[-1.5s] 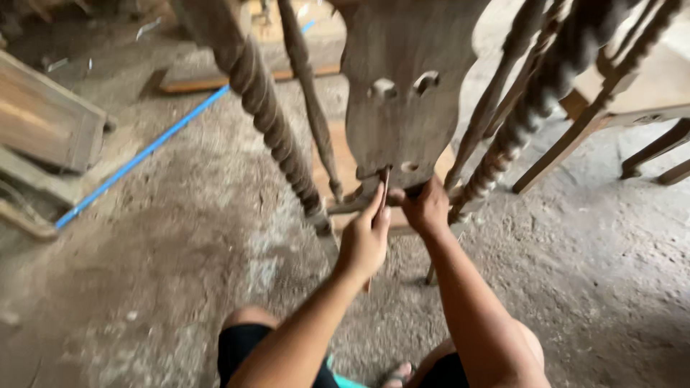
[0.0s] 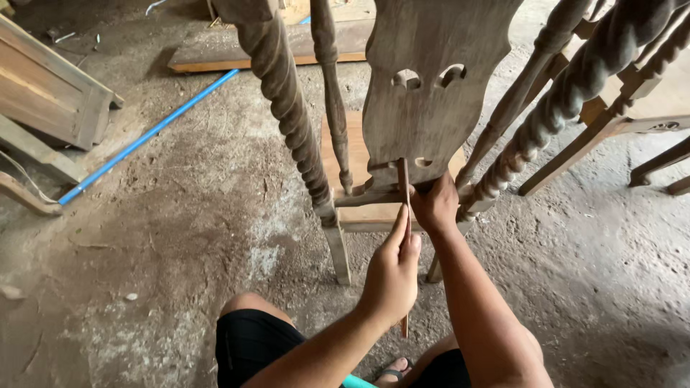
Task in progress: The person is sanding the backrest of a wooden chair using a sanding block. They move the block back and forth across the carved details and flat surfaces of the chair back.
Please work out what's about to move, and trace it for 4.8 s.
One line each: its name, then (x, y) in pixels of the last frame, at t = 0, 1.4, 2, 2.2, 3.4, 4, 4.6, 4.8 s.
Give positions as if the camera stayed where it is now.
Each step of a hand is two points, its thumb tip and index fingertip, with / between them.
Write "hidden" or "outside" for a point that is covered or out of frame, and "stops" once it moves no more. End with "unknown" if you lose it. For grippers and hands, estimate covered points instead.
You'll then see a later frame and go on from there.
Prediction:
thin wooden sanding stick wrapped in reddish sandpaper: (408, 241) (399, 245) (397, 240) (385, 234) (407, 230) (410, 226) (408, 223) (416, 237)
left hand: (412, 226)/(401, 195) (409, 236)/(393, 190) (404, 243)/(390, 196) (395, 237)/(385, 194) (413, 209)/(403, 183) (408, 208)/(412, 190) (418, 210)/(408, 186) (423, 219)/(410, 188)

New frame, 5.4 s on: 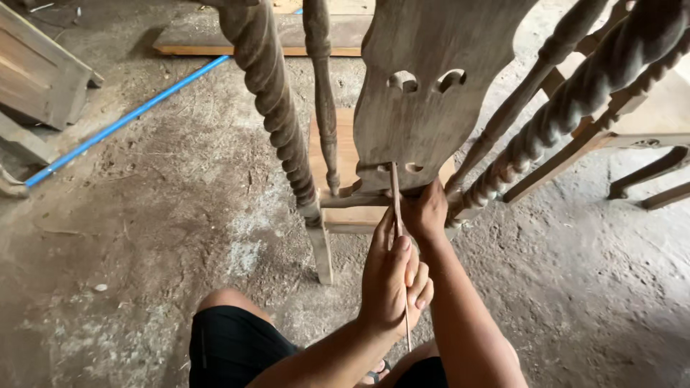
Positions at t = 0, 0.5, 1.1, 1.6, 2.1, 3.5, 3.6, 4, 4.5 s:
thin wooden sanding stick wrapped in reddish sandpaper: (402, 253) (376, 234) (394, 252) (380, 224) (394, 254) (387, 232) (387, 233) (403, 231) (395, 229)
left hand: (404, 230)/(401, 200) (393, 238)/(382, 195) (397, 248)/(383, 195) (397, 222)/(384, 176) (409, 248)/(388, 198) (398, 222)/(380, 187) (396, 223)/(377, 201) (392, 209)/(391, 218) (350, 175)/(338, 166)
right hand: (392, 197)/(422, 175) (391, 200)/(425, 174) (395, 191)/(427, 166) (387, 194)/(425, 166) (389, 192)/(421, 164) (402, 202)/(432, 177) (411, 211)/(434, 190) (403, 241)/(408, 216) (391, 226)/(398, 202)

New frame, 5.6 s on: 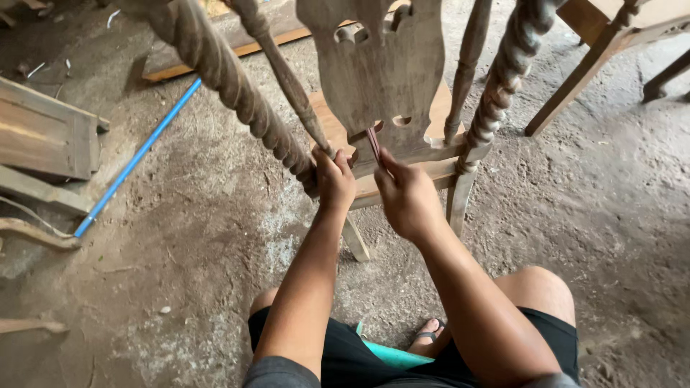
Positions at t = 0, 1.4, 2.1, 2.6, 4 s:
right hand: (380, 170)/(383, 147) (377, 172)/(385, 132) (392, 183)/(392, 137) (395, 189)/(399, 143) (399, 186)/(390, 134)

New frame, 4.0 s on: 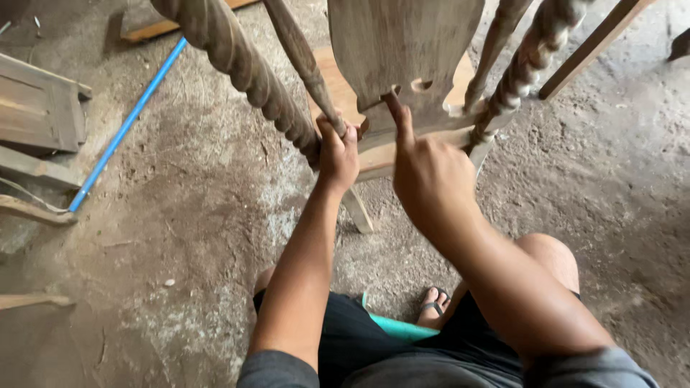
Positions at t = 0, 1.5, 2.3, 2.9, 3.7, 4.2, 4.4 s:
thin wooden sanding stick wrapped in reddish sandpaper: (410, 145) (415, 142) (409, 149) (423, 154) (399, 154) (407, 157) (420, 174)
right hand: (422, 164)/(413, 106) (411, 147)/(405, 97) (399, 150)/(404, 103) (408, 154)/(409, 104) (394, 161)/(396, 138) (406, 165)/(406, 146) (423, 188)/(423, 163)

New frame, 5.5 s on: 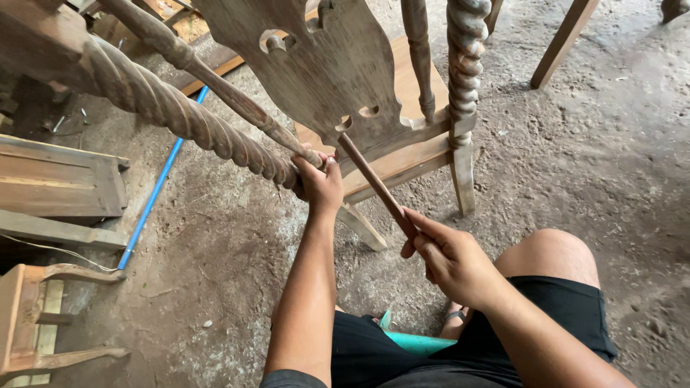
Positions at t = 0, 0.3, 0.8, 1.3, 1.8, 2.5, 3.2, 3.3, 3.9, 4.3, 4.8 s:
thin wooden sanding stick wrapped in reddish sandpaper: (390, 204) (395, 194) (383, 193) (375, 183) (369, 170) (366, 171) (365, 177) (367, 188) (370, 191) (369, 187) (363, 166)
left hand: (330, 157)/(310, 145) (332, 157)/(311, 144) (333, 156)/(312, 144) (325, 153)/(309, 144) (326, 155)/(311, 146) (326, 154)/(312, 146) (324, 152)/(309, 145) (323, 151)/(307, 143) (328, 150)/(312, 143) (324, 156)/(298, 151) (323, 155)/(296, 152)
right hand: (420, 243)/(405, 212) (417, 231)/(404, 199) (394, 220)/(385, 188) (370, 179)/(364, 154) (362, 173)/(358, 145) (373, 167)/(361, 141) (364, 172)/(355, 145) (367, 169)/(353, 145) (375, 173)/(365, 167) (371, 184)/(362, 158) (365, 157)/(349, 148)

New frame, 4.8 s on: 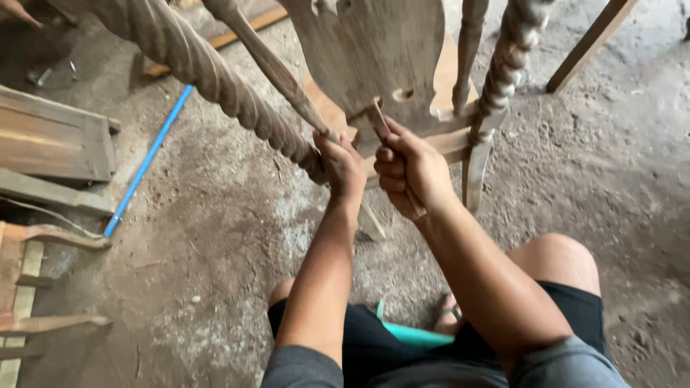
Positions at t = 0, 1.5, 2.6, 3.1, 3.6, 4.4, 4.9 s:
thin wooden sanding stick wrapped in reddish sandpaper: (395, 156) (375, 178) (387, 197) (388, 176) (390, 162) (440, 235) (444, 233)
left hand: (347, 140)/(320, 133) (316, 136)/(305, 133) (335, 141)/(318, 135) (341, 145)/(317, 137) (348, 142)/(321, 134) (375, 156)/(367, 114) (380, 158)/(368, 122)
right hand: (398, 148)/(381, 136) (388, 175)/(371, 146) (397, 193)/(380, 163) (394, 208)/(392, 154) (398, 182)/(389, 137) (441, 271)/(445, 243) (448, 269)/(451, 242)

